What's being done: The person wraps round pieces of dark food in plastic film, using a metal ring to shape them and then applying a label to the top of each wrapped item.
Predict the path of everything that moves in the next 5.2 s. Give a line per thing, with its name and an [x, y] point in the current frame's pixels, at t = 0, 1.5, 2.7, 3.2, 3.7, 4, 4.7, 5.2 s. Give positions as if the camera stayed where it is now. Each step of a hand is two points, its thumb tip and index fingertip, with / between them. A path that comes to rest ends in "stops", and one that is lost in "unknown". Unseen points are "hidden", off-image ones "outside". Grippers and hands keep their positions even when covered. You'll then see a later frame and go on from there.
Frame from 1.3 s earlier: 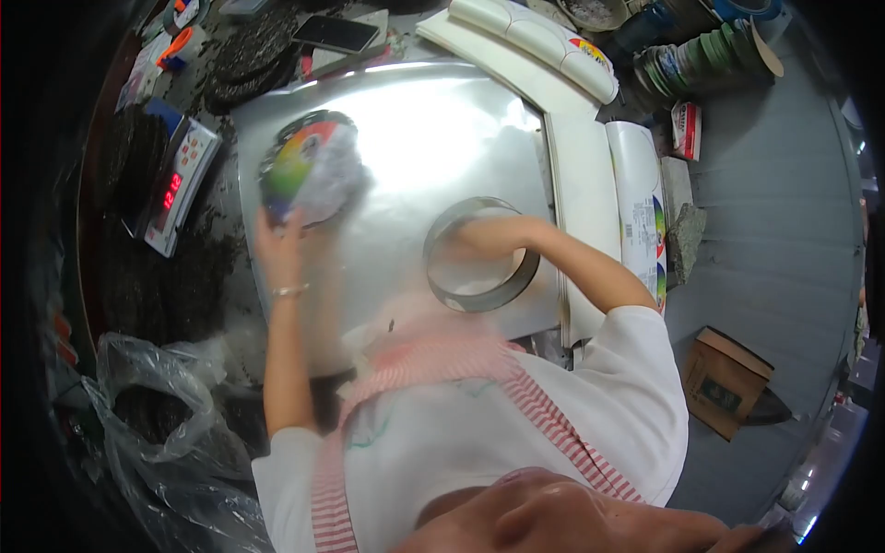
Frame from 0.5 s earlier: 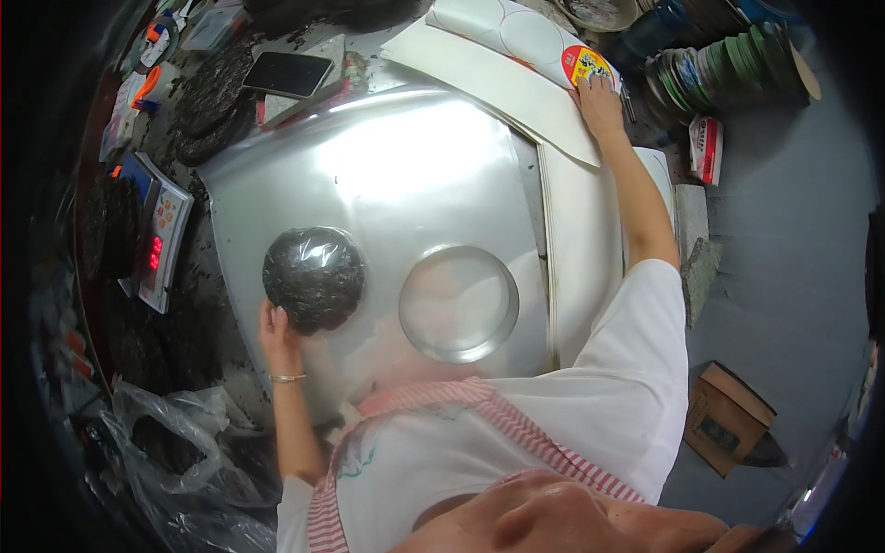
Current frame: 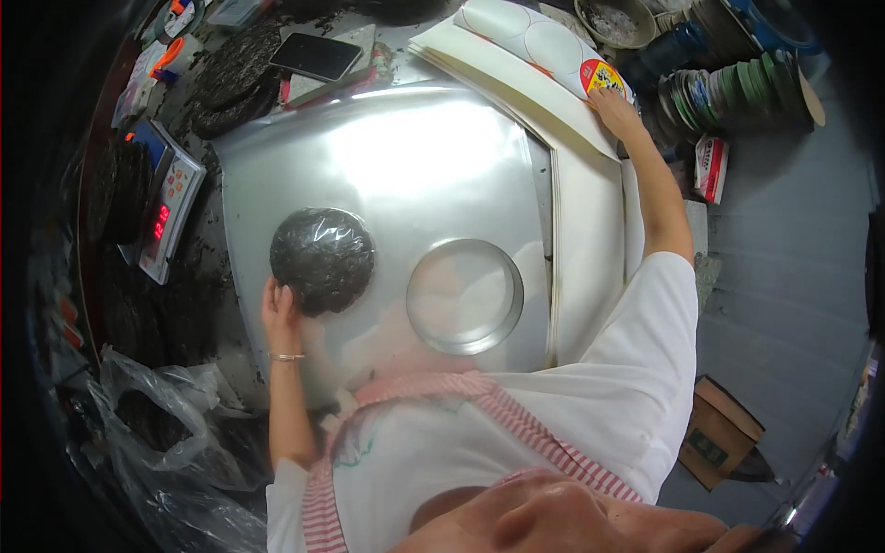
metal ring: [463, 296] [463, 296] [463, 296] [463, 296] [463, 296] [463, 296] [383, 230] [373, 234]
round dark seaweed cake: [322, 261] [76, 290] hidden hidden hidden hidden hidden hidden
round dark seaweed cake: hidden hidden hidden [116, 187] [201, 180] [388, 226] [376, 231] [370, 236]
clear plastic film sheet: hidden [341, 276] [379, 250] [373, 246] stops
round red and yellow sticker: [603, 80] [72, 295] hidden hidden hidden hidden hidden hidden
sheet of red and yellow stickers: [546, 48] [537, 64] stops
left hand: [286, 289]/[276, 275] [143, 302]/[140, 293] [424, 357]/[433, 348] [126, 189]/[101, 177] [189, 195]/[161, 180] [341, 236]/[339, 210] [208, 299]/[190, 284] [239, 301]/[204, 285]
right hand: [590, 103]/[593, 98] [386, 264]/[383, 233] [433, 367]/[421, 365] [399, 391]/[387, 383] [394, 345]/[369, 345] [371, 262]/[349, 209] [367, 247]/[352, 216] [289, 316]/[271, 297]

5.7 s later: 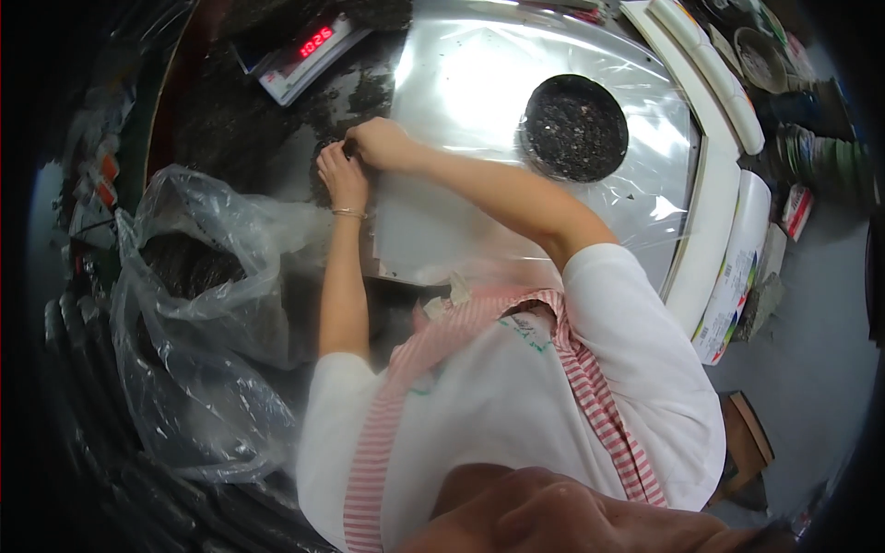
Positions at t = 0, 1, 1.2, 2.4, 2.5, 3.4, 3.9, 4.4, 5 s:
metal ring: [574, 129] [574, 129] [574, 129] [559, 148] [558, 148] [551, 141] [563, 150] [570, 150] [601, 196]
round dark seaweed cake: [575, 127] [575, 127] [573, 124] [562, 146] [561, 146] [555, 141] [567, 149] [578, 147] [570, 149]
clear plastic film sheet: [546, 145] [553, 153] [555, 144] [546, 145] [545, 148] [532, 134] [547, 144] [559, 147] [555, 154]
round rainbow and white label: hidden hidden hidden hidden hidden [743, 272] [758, 279] [575, 141] [566, 143]
sheet of rainbow and white labels: [733, 267] [733, 267] [733, 267] [733, 267] [733, 267] [727, 266] [733, 262] [748, 253] [748, 253]
left hand: [352, 155]/[342, 143] [534, 188]/[521, 135] [564, 165]/[563, 138] [553, 160]/[568, 143] [549, 153]/[561, 135] [529, 152]/[543, 126] [546, 158]/[554, 136] [545, 159]/[559, 138] [540, 143]/[541, 114]
right hand: [356, 148]/[352, 139] [612, 260]/[620, 249] [575, 269]/[581, 235] [583, 158]/[577, 136] [565, 173]/[569, 147] [741, 291]/[744, 287] [759, 302]/[759, 302] [597, 183]/[591, 162] [537, 167]/[544, 124]

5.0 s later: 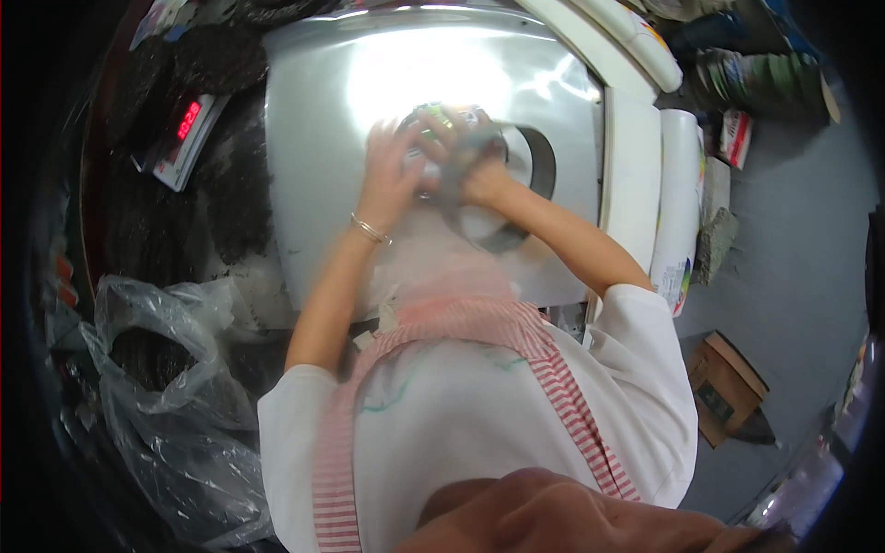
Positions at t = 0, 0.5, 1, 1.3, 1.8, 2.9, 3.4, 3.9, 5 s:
metal ring: [501, 187] [617, 218] [486, 209] [486, 209] [486, 209] [486, 209] [486, 209] [486, 209] [493, 199]
round dark seaweed cake: [448, 152] [399, 147] [375, 171] [349, 137] [369, 152] [377, 151] [378, 150] [376, 143] hidden
clear plastic film sheet: [448, 152] [396, 149] [371, 175] [345, 141] [366, 155] [376, 154] [378, 152] [377, 144] hidden
sheet of red and yellow stickers: [633, 39] [633, 39] [633, 39] [598, 14] [602, 7] [602, 7] [598, 4] [600, 18] [600, 18]
left hand: [415, 155]/[410, 124] [342, 172]/[333, 141] [328, 178]/[314, 154] [316, 159]/[294, 140] [327, 169]/[311, 154] [343, 174]/[317, 159] [345, 172]/[320, 157] [335, 162]/[327, 148] [447, 271]/[444, 264]
right hand: [423, 178]/[418, 132] [567, 249]/[539, 237] [604, 134]/[575, 136] [670, 59]/[657, 63] [568, 2]/outside outside outside [535, 57]/[527, 29] [515, 255]/[517, 246]

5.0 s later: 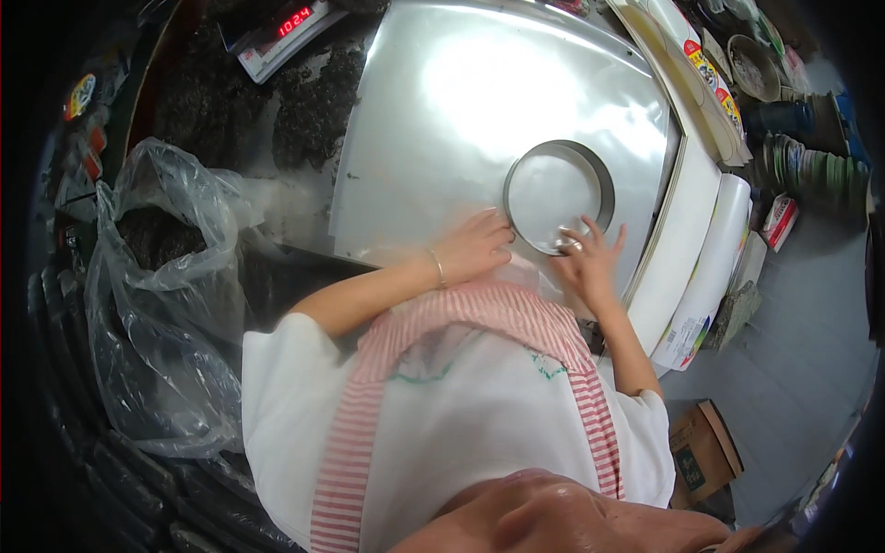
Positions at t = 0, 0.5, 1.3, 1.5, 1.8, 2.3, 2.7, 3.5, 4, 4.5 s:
metal ring: [559, 198] [518, 240] [539, 120] [539, 120] [539, 120] [539, 120] [539, 120] [536, 115] [544, 116] [536, 125]
round dark seaweed cake: outside outside outside [507, 25] [545, 114] [538, 115] [528, 111] [537, 113] [544, 115] [537, 124]
clear plastic film sheet: [505, 152] [515, 138] [510, 134] [510, 134] [510, 134] [510, 134] [510, 134] [517, 135] [526, 145] [526, 118]
left hand: [494, 249]/[494, 241] [506, 134]/[506, 138] outside [440, 45]/[439, 25] [491, 115]/[507, 87] [512, 127]/[523, 106] [307, 152]/[286, 123] [326, 123]/[319, 101] [512, 172]/[505, 119] [497, 123]/[480, 96]
right hand: [562, 256]/[567, 248] [532, 302]/[538, 295] [512, 266]/[499, 255] [573, 208]/[560, 190] [516, 144]/[518, 91] [516, 145]/[520, 100] [385, 114]/[369, 94] [560, 127]/[559, 96] [482, 282]/[485, 245] [538, 134]/[537, 94]

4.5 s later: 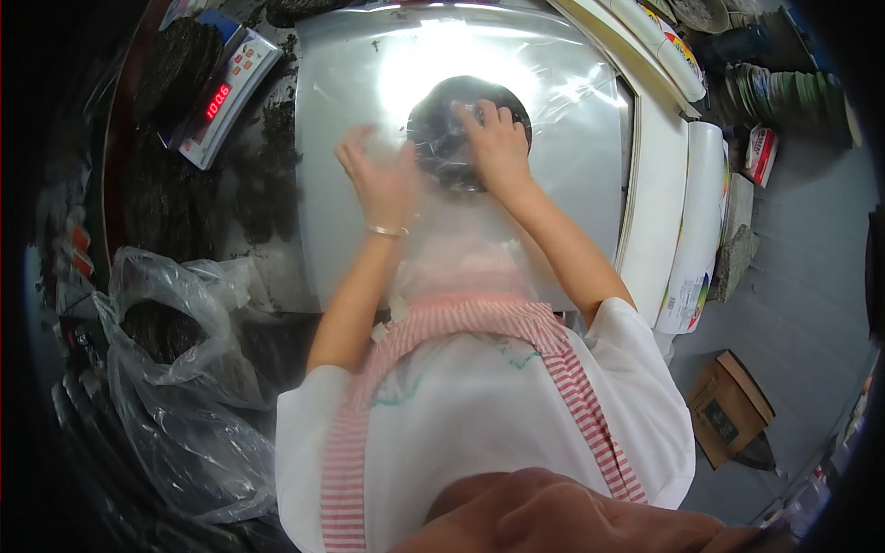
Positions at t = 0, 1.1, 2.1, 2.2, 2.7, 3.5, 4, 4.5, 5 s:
metal ring: [469, 134] [462, 142] [462, 144] [469, 147] [467, 154] [553, 227] [544, 210] stops
round dark seaweed cake: [469, 133] [463, 141] [463, 143] [469, 146] [466, 153] [435, 143] [429, 144] [436, 147] [439, 144]
clear plastic film sheet: [456, 131] [466, 136] [465, 140] [471, 145] [467, 152] [433, 143] [425, 148] [432, 152] [437, 148]
round rainbow and white label: hidden hidden [696, 287] [659, 283] [472, 144] [436, 140] hidden hidden hidden
sheet of red and yellow stickers: [657, 46] [657, 46] [657, 46] [657, 46] [657, 46] [657, 46] [623, 14] stops
left hand: [424, 152]/[398, 130] [446, 156]/[458, 121] [422, 158]/[457, 133] [439, 153]/[457, 138] [447, 168]/[450, 136] [393, 145]/[391, 141] [373, 179]/[355, 164] [408, 170]/[374, 149] [410, 167]/[382, 145]
right hand: [474, 142]/[459, 102] [469, 167]/[468, 143] [669, 293]/[673, 292] [651, 273]/[652, 276] [492, 161]/[482, 136] [508, 200]/[504, 164] [644, 36]/[642, 44] [613, 26]/[614, 20] [625, 24]/[625, 21]

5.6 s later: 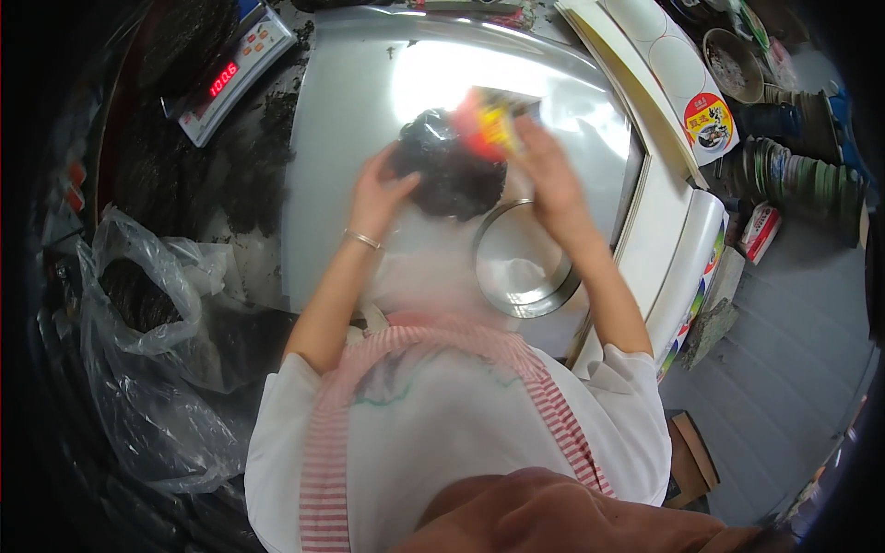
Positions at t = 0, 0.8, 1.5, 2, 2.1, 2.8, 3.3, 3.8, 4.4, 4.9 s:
metal ring: [528, 259] [532, 259] [460, 268] [478, 175] stops
round dark seaweed cake: [187, 41] hidden hidden [180, 49] [187, 45] [112, 90] [497, 171] [482, 166] [475, 182] [475, 182]
clear plastic film sheet: hidden [445, 207] [454, 212] [459, 168] [459, 168] [459, 168] [459, 168] [459, 168] [466, 181] [458, 196]
left hand: [417, 177]/[397, 145] [229, 133]/[217, 125] [462, 236]/[472, 232] [208, 52]/[192, 36] [185, 50]/[175, 39] [98, 151]/[102, 137] [428, 152]/[451, 132] [440, 153]/[447, 142] [333, 135]/[353, 108] [420, 292]/[420, 253]
right hand: [537, 174]/[515, 144] [516, 235]/[525, 209] [478, 329]/[477, 321] [442, 305]/[431, 300] [414, 281]/[403, 275] [300, 118]/[283, 105] [489, 190]/[488, 138] [461, 205]/[460, 147] [441, 289]/[438, 274] [463, 259]/[478, 244]

